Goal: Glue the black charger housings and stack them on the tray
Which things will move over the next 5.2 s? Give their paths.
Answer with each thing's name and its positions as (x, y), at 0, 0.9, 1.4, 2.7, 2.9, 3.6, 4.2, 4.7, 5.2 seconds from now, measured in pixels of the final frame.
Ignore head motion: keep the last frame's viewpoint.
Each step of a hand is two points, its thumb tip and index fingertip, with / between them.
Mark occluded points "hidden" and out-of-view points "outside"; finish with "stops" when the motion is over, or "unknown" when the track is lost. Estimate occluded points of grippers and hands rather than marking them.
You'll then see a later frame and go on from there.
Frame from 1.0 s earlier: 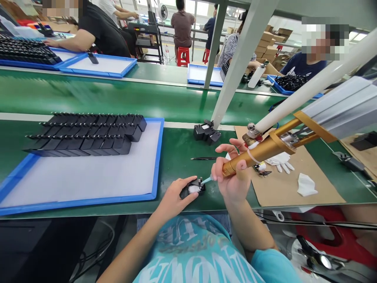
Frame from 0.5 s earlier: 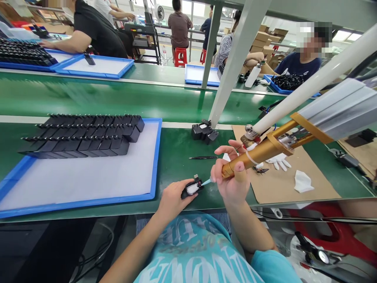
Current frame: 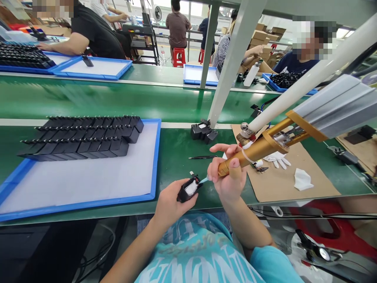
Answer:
gold glue dispenser gun: (282, 136) (271, 130) (272, 128) (282, 130) (281, 129) (283, 129) (284, 125) (283, 127) (275, 129)
black charger housing: (189, 189) (191, 184) (185, 181) (187, 181) (190, 182) (185, 181) (175, 180) (122, 139) hidden
black charger housing: (257, 112) (257, 112) (257, 112) (257, 112) (257, 112) (257, 112) (257, 112) (257, 112) (187, 100)
left hand: (194, 193)/(190, 182) (196, 186)/(191, 175) (187, 182)/(184, 167) (191, 181)/(194, 176) (193, 183)/(193, 176) (183, 168)/(186, 167) (168, 170)/(174, 161) (131, 144)/(127, 131) (184, 116)/(170, 100)
right hand: (234, 158)/(227, 153) (219, 154)/(215, 151) (243, 151)/(234, 138) (250, 150)/(244, 143) (251, 150)/(245, 142) (253, 150)/(255, 139) (253, 146)/(260, 140) (249, 148)/(259, 142) (245, 150)/(254, 142)

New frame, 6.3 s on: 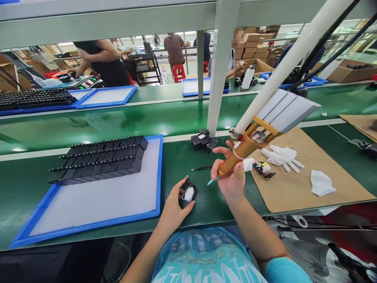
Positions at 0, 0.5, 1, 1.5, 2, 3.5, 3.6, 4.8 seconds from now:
gold glue dispenser gun: (254, 138) (243, 136) (245, 138) (240, 137) (241, 138) (256, 135) (258, 134) (259, 132)
black charger housing: (188, 192) (185, 195) (184, 198) (187, 194) (188, 195) (187, 192) (193, 189) (178, 198)
left hand: (192, 201)/(187, 181) (194, 198)/(188, 186) (192, 197)/(186, 187) (196, 194)/(190, 185) (197, 194)/(191, 184) (192, 190)/(194, 185) (194, 191)/(195, 185) (171, 189)/(179, 182)
right hand: (239, 161)/(227, 148) (227, 162)/(210, 149) (228, 164)/(210, 161) (221, 167)/(206, 153) (223, 169)/(207, 156) (244, 157)/(231, 151) (245, 157)/(231, 151) (250, 157)/(237, 148)

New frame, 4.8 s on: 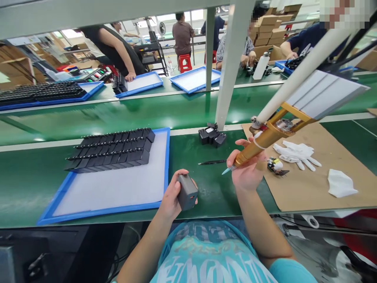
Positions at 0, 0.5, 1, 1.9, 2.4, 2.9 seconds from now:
gold glue dispenser gun: (280, 126) (260, 145) (280, 127) (276, 131) (264, 132) (250, 134)
black charger housing: (187, 191) (78, 180) (67, 182) (67, 182) hidden hidden
black charger housing: (204, 136) (204, 136) (204, 136) (202, 195) (199, 193) (197, 190)
left hand: (180, 182)/(188, 175) (88, 175)/(81, 170) (124, 154)/(106, 141) (197, 206)/(209, 186) (195, 188)/(196, 182) (204, 194)/(200, 180)
right hand: (267, 153)/(252, 143) (266, 153)/(253, 141) (265, 155)/(251, 141) (266, 157)/(250, 147) (261, 154)/(248, 147) (257, 159)/(233, 148)

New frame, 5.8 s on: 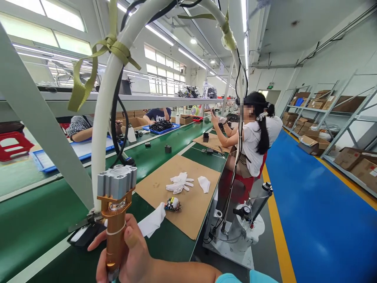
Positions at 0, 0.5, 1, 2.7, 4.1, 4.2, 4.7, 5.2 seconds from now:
gold glue dispenser gun: (115, 211) (123, 207) (128, 206) (133, 211) (135, 197) (134, 198) (127, 201) (116, 212)
black charger housing: (84, 234) (84, 234) (84, 234) (84, 234) outside outside outside outside
right hand: (133, 224)/(112, 226) (133, 223)/(115, 226) (135, 221)/(121, 227) (135, 218)/(127, 214) (137, 225)/(125, 227) (135, 227)/(124, 228) (126, 237)/(109, 239) (110, 261)/(76, 271)

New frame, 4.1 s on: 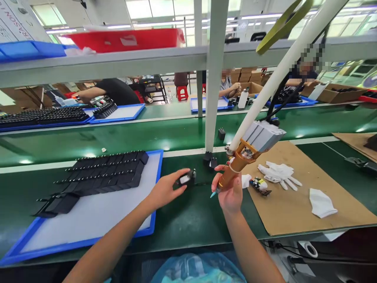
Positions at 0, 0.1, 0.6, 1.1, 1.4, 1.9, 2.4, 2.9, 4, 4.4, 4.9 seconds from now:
gold glue dispenser gun: (244, 155) (244, 155) (244, 153) (240, 154) (241, 153) (237, 152) (237, 153) (245, 152) (250, 155) (257, 151) (246, 164)
black charger housing: (186, 179) (182, 203) (185, 213) (183, 214) (184, 214) (187, 212) (188, 212) (185, 206) (184, 208) (163, 209) (107, 201)
left hand: (185, 186)/(190, 171) (181, 208)/(187, 192) (185, 213)/(187, 203) (188, 219)/(184, 209) (188, 220)/(184, 211) (192, 217)/(187, 207) (193, 215)/(189, 203) (191, 206)/(190, 193) (186, 200)/(186, 193) (158, 195)/(170, 192) (111, 198)/(106, 192)
right hand: (238, 177)/(228, 170) (236, 177)/(227, 170) (231, 179)/(219, 169) (221, 184)/(204, 171) (222, 185)/(205, 179) (215, 183)/(200, 169) (215, 186)/(200, 170) (232, 181)/(216, 167) (241, 180)/(226, 169) (242, 178)/(231, 165) (238, 176)/(231, 164)

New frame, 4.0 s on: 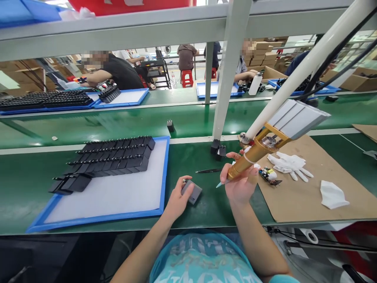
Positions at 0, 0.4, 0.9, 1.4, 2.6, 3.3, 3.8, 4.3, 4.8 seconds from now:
gold glue dispenser gun: (266, 142) (274, 138) (259, 152) hidden hidden hidden hidden hidden (269, 94)
black charger housing: (192, 193) (173, 193) (117, 182) (76, 171) hidden hidden hidden hidden hidden
black charger housing: (171, 127) (171, 127) (171, 127) (171, 127) (111, 214) (76, 280) (86, 266) (95, 253) (154, 168)
blue tray of black chargers: (109, 180) (109, 180) (109, 180) (109, 180) (109, 180) (32, 189) outside (35, 155) (35, 155)
left hand: (194, 185)/(193, 179) (168, 179)/(178, 177) (121, 180)/(116, 174) (95, 165)/(85, 157) (97, 224)/(97, 198) outside/(62, 275) unknown
right hand: (258, 167)/(240, 156) (258, 165)/(245, 152) (255, 163)/(246, 151) unknown

